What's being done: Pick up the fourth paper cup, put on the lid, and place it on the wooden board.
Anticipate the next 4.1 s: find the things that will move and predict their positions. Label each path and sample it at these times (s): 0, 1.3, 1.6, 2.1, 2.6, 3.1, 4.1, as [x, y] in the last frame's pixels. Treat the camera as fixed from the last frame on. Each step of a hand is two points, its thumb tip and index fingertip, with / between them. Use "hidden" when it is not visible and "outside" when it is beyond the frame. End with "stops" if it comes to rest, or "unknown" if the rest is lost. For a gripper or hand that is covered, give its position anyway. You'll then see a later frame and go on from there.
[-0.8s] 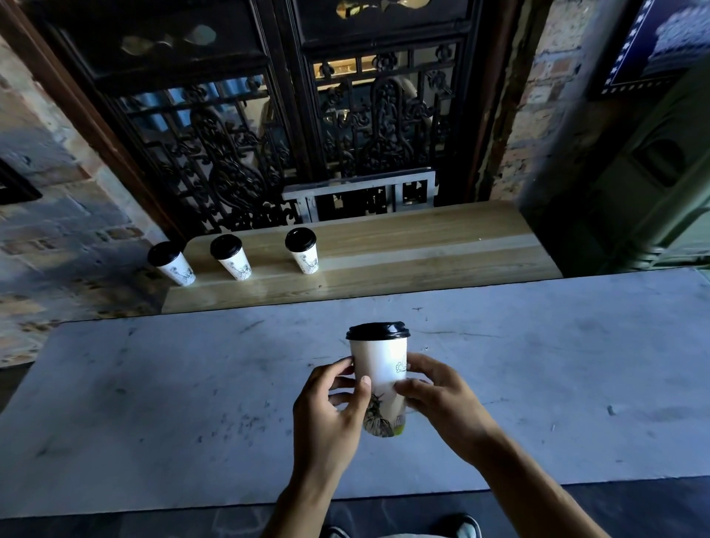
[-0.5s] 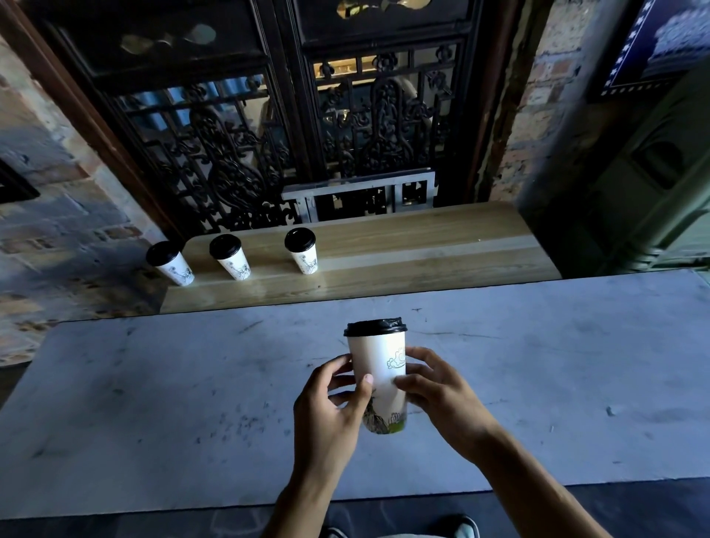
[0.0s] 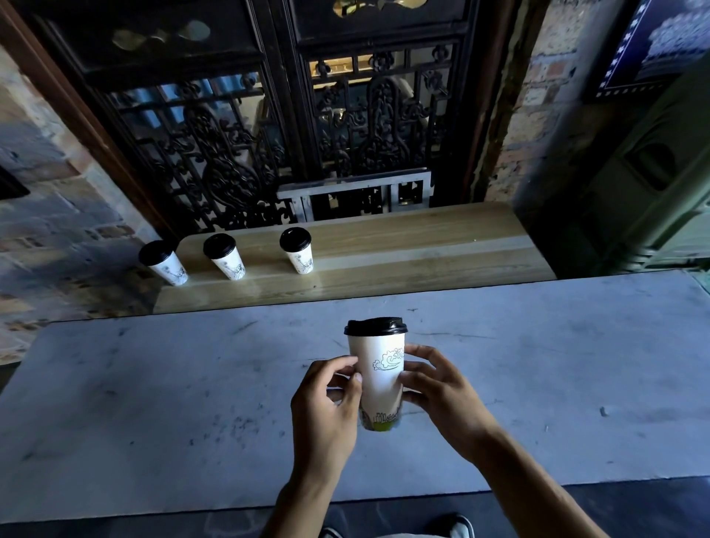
white printed paper cup with black lid: [378, 372] [372, 373] [373, 373] [372, 375] [372, 374] [392, 368] [366, 314]
left hand: [353, 376]/[354, 364] [365, 383]/[348, 355] [378, 395]/[350, 360] [387, 411]/[352, 363] [370, 394]/[370, 371] [393, 383]/[373, 366] [356, 327]/[355, 315]
right hand: [402, 379]/[398, 354] [397, 376]/[379, 356] [398, 377]/[381, 357] [397, 382]/[378, 362] [397, 379]/[393, 354] [416, 380]/[406, 347] [386, 329]/[379, 307]

